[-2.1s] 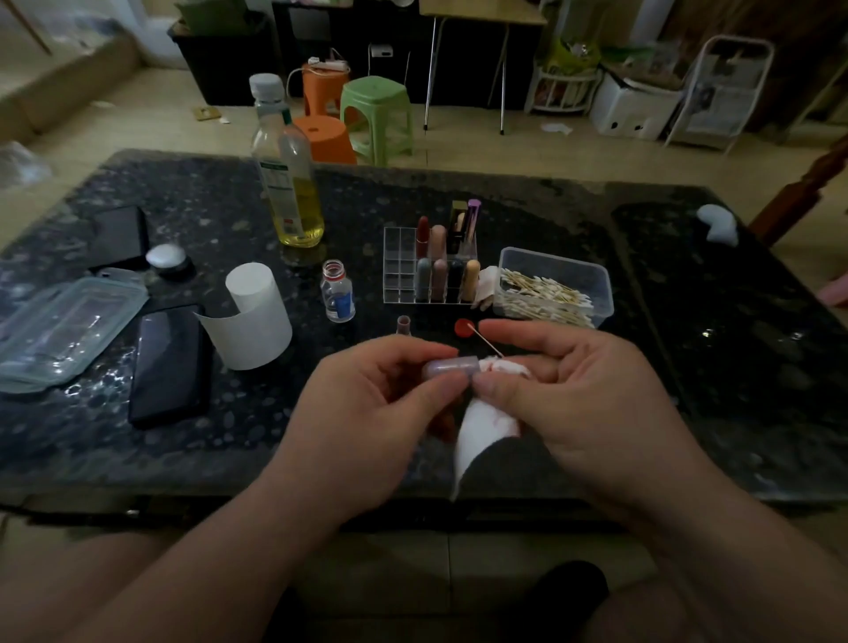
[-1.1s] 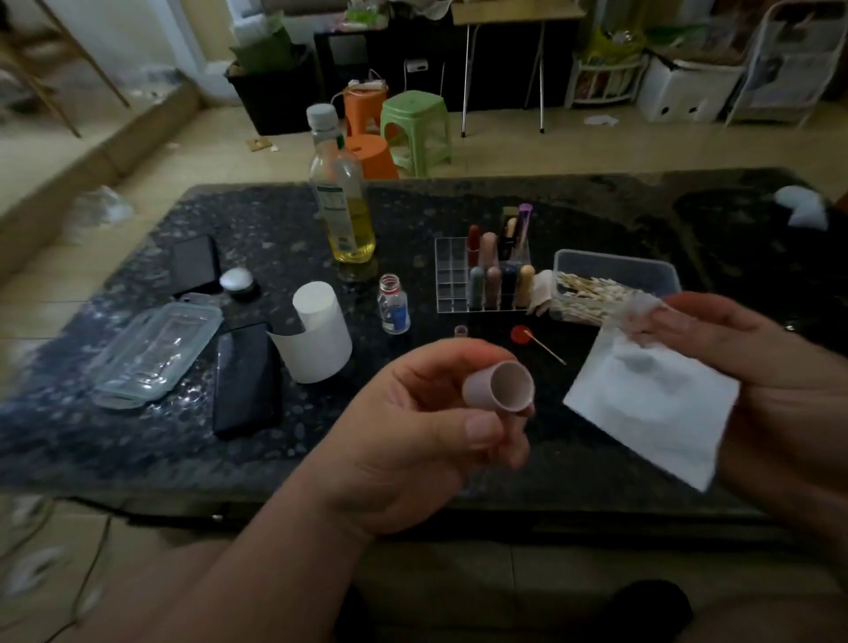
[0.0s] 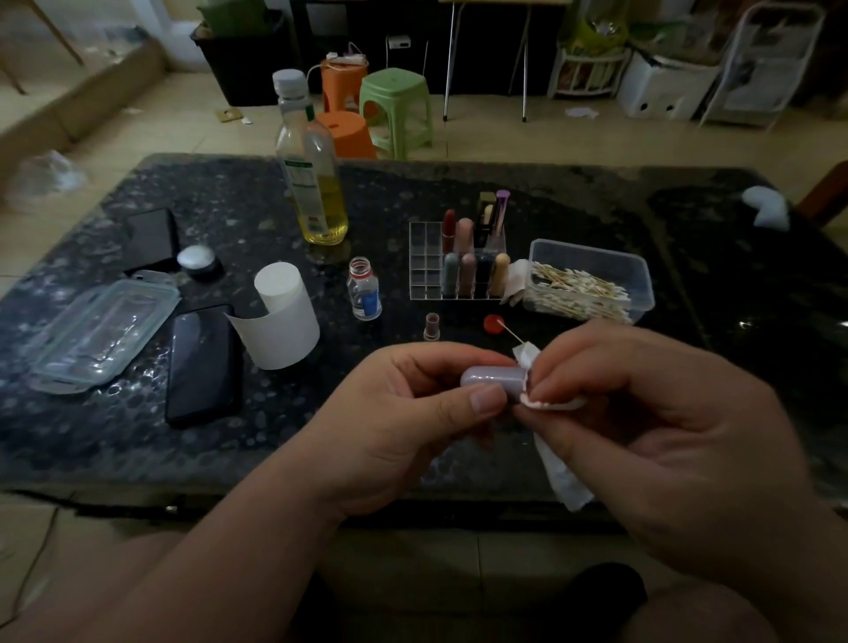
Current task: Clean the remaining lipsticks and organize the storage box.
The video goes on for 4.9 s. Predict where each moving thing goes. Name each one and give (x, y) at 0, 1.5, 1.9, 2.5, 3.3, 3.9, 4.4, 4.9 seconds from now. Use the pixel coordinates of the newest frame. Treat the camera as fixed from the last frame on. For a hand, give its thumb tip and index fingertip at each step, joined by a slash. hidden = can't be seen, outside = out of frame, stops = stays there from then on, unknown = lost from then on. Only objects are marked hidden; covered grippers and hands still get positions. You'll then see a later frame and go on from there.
lilac lipstick cap: (494, 382) (460, 333) (467, 382) (461, 388) (461, 386) hidden hidden hidden
lilac lipstick tube with red bullet: (432, 327) (432, 327) (432, 327) (432, 327) (432, 327) (485, 282) (515, 302) (542, 317)
stained white tissue: (556, 444) (604, 414) (587, 392) (525, 343) (509, 329) (522, 295) (535, 336) (555, 355)
left hand: (493, 392)/(524, 368) (456, 358)/(466, 331) (463, 396)/(477, 357) (471, 392)/(470, 377) (446, 344)/(422, 324) (492, 315)/(517, 318) (508, 357)/(539, 362) (532, 357)/(555, 373)
right hand: (525, 404)/(530, 391) (594, 310)/(592, 285) (560, 304)/(568, 302) (503, 307)/(511, 302) (518, 302)/(501, 300) (528, 276)/(510, 279) (531, 330)/(504, 321) (554, 334)/(519, 331)

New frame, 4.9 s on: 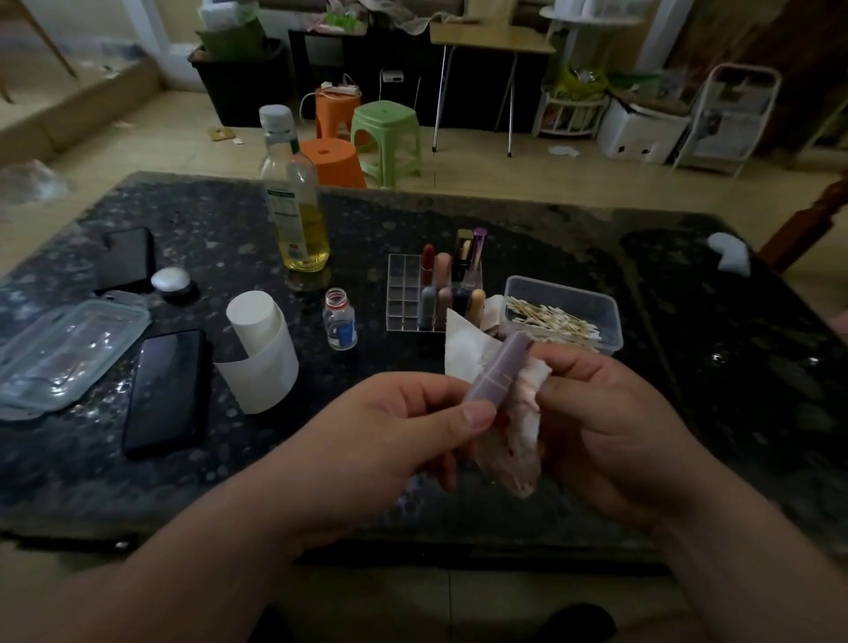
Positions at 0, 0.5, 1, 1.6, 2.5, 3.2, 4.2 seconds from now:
lilac lipstick tube with red bullet: (498, 371) (503, 399) (532, 385) (503, 419) (482, 431) (498, 413) (510, 399)
stained white tissue: (514, 404) (524, 418) (537, 427) (523, 445) (504, 452) (506, 428) (507, 407)
left hand: (489, 408)/(512, 425) (494, 408)/(504, 457) (521, 426)/(545, 451) (496, 450)/(518, 492) (517, 493)/(484, 477) (514, 459)/(520, 465) (532, 458)/(491, 434)
right hand: (513, 385)/(481, 378) (497, 394)/(503, 410) (536, 408)/(520, 417) (512, 431)/(488, 431) (488, 424)/(478, 437) (500, 408)/(499, 427) (504, 400)/(498, 400)

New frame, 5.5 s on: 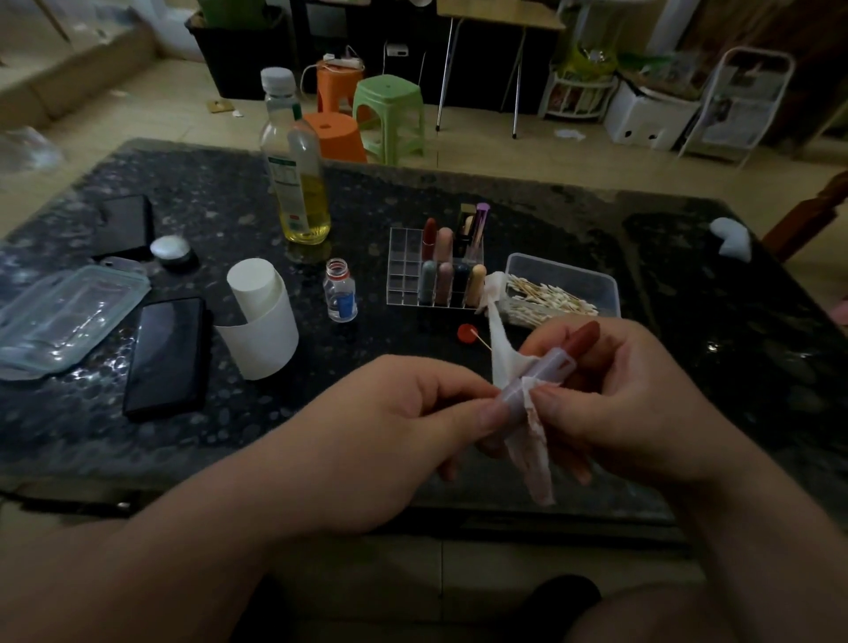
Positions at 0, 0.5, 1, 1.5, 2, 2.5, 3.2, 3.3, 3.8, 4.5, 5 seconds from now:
lilac lipstick tube with red bullet: (541, 378) (529, 333) (523, 353) (514, 333) (525, 350) (537, 337) (538, 348) (539, 346) (540, 352) (539, 353) (527, 356)
stained white tissue: (525, 411) (535, 374) (535, 392) (521, 362) (539, 377) (531, 363) (533, 377) stops
left hand: (512, 405)/(531, 420) (508, 379)/(539, 396) (537, 418)/(492, 406) (503, 387)/(525, 388) (509, 377)/(522, 416) (530, 391)/(536, 390) (522, 392)/(544, 420) (528, 402)/(536, 414) (539, 412)/(555, 422) (553, 415)/(522, 397) (548, 423)/(520, 398)
right hand: (515, 400)/(521, 381) (547, 344)/(523, 356) (531, 361)/(510, 374) (520, 374)/(498, 365) (534, 356)/(507, 355) (542, 334)/(514, 345) (542, 359)/(511, 372) (538, 351)/(516, 366) (544, 349)/(522, 369) (556, 348)/(521, 361) (544, 344)/(511, 357)

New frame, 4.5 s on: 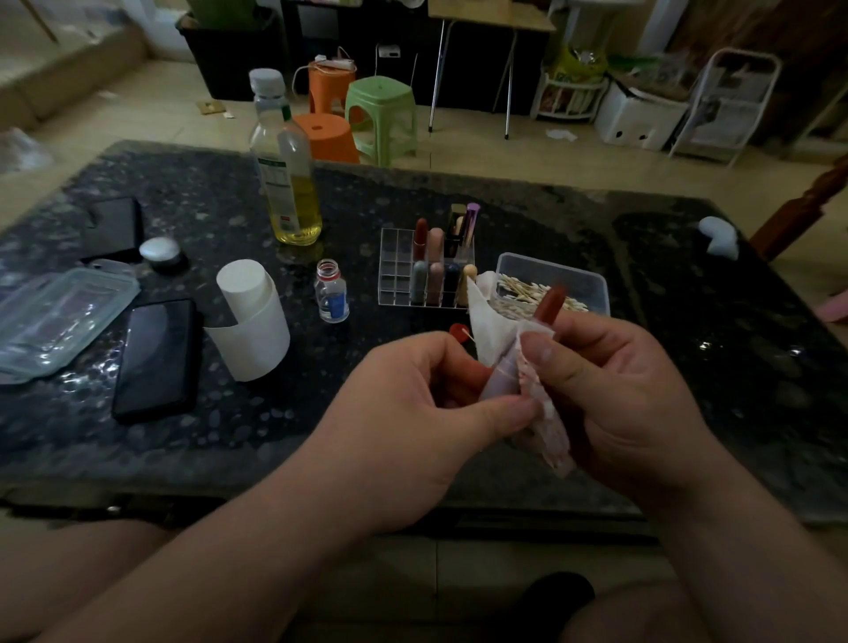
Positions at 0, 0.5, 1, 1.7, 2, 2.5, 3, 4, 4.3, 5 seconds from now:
lilac lipstick tube with red bullet: (522, 350) (511, 354) (521, 360) (541, 382) (549, 377) (553, 379) (526, 360) (513, 351) (512, 355) (520, 360)
stained white tissue: (522, 365) (518, 369) (525, 367) (530, 332) (523, 343) (527, 341) (507, 328) (528, 348) (533, 355) (536, 350)
left hand: (536, 411)/(507, 394) (532, 419)/(505, 394) (548, 427)/(510, 407) (560, 452)/(565, 398) (574, 450)/(525, 413) (584, 461)/(537, 418) (557, 438)/(520, 410) (518, 398)/(539, 402) (539, 413)/(547, 405) (533, 385)/(557, 402)
right hand: (538, 345)/(505, 358) (525, 340)/(495, 354) (540, 341)/(499, 354) (553, 368)/(520, 366) (554, 363)/(520, 355) (568, 376)/(537, 362) (535, 356)/(512, 348) (532, 327)/(467, 323) (531, 329)/(465, 321) (532, 322)/(457, 332)

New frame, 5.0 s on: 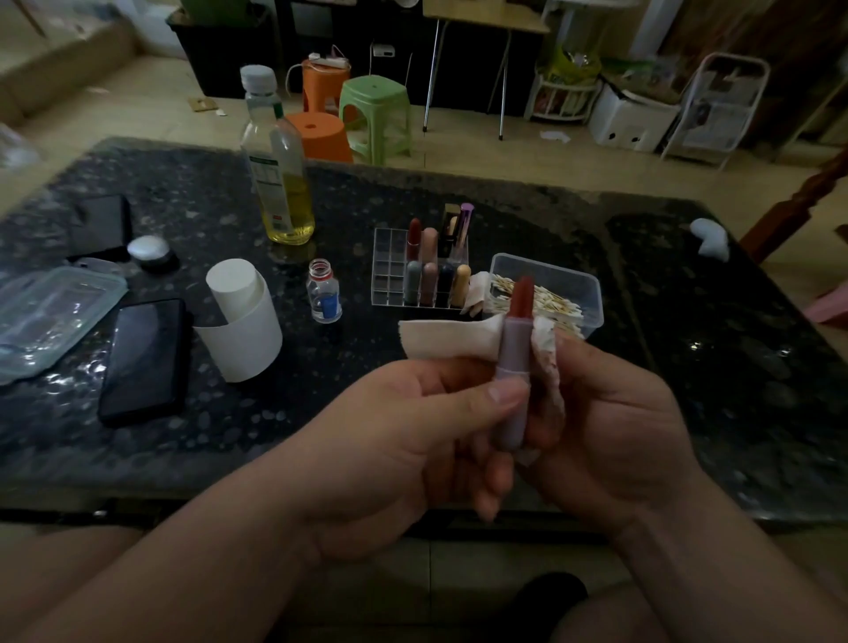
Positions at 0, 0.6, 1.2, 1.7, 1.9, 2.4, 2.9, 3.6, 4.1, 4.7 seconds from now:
lilac lipstick tube with red bullet: (514, 362) (501, 355) (504, 352) (505, 344) (509, 356) (488, 358) (473, 359) (501, 347) (494, 357) (460, 358)
stained white tissue: (530, 351) (517, 351) (488, 341) (493, 333) (489, 329) (495, 336) (514, 397) (542, 379) (530, 376) (527, 367)
left hand: (527, 387)/(551, 404) (545, 417)/(527, 410) (511, 377)/(501, 414) (507, 378)/(513, 385) (497, 346)/(527, 403) (471, 331)/(507, 396) (475, 327)/(475, 403) (480, 333)/(492, 375) (471, 327)/(483, 375) (474, 369)/(488, 361)
right hand: (526, 323)/(450, 333) (529, 333)/(462, 339) (517, 336)/(483, 335) (532, 338)/(489, 334) (545, 332)/(500, 330) (523, 323)/(489, 338) (517, 345)/(501, 323) (550, 317)/(518, 306) (540, 343)/(504, 361) (526, 350)/(497, 362)

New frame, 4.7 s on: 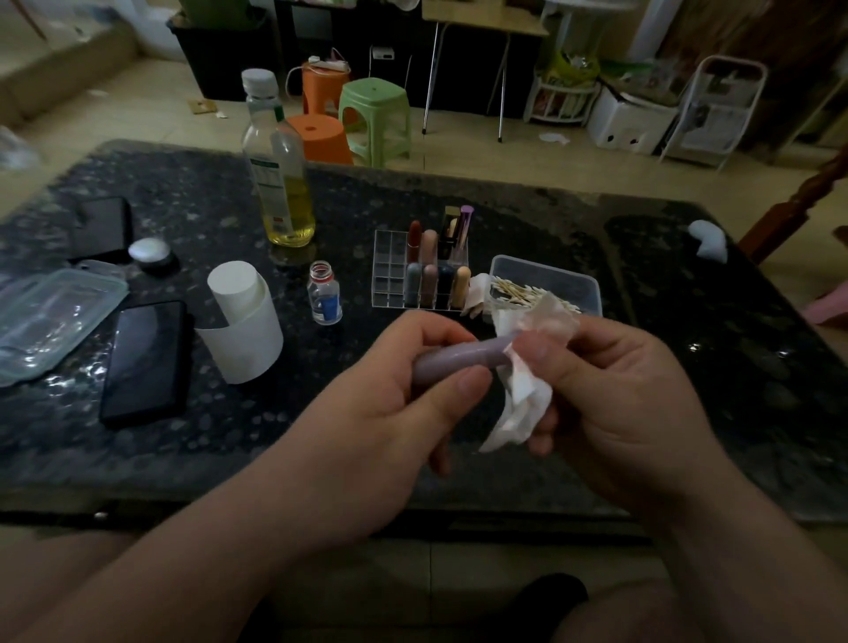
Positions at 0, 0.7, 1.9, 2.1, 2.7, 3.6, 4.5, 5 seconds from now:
lilac lipstick tube with red bullet: (461, 359) (496, 363) (474, 338) (483, 344) (491, 365) (472, 323) (359, 282) (353, 309)
stained white tissue: (527, 369) (534, 389) (558, 364) (550, 406) (528, 389) (548, 353) (365, 359) (355, 395)
left hand: (475, 371)/(489, 363) (491, 360)/(499, 413) (459, 366)/(489, 347) (473, 375)/(499, 349) (497, 374)/(508, 393) (439, 325)/(489, 356) (351, 290)/(358, 285) (345, 311)/(348, 305)
right hand: (527, 351)/(498, 363) (538, 364)/(512, 361) (595, 364)/(569, 322) (537, 376)/(534, 356) (532, 359)/(510, 344) (588, 324)/(547, 307) (367, 323)/(350, 334) (407, 388)/(407, 361)

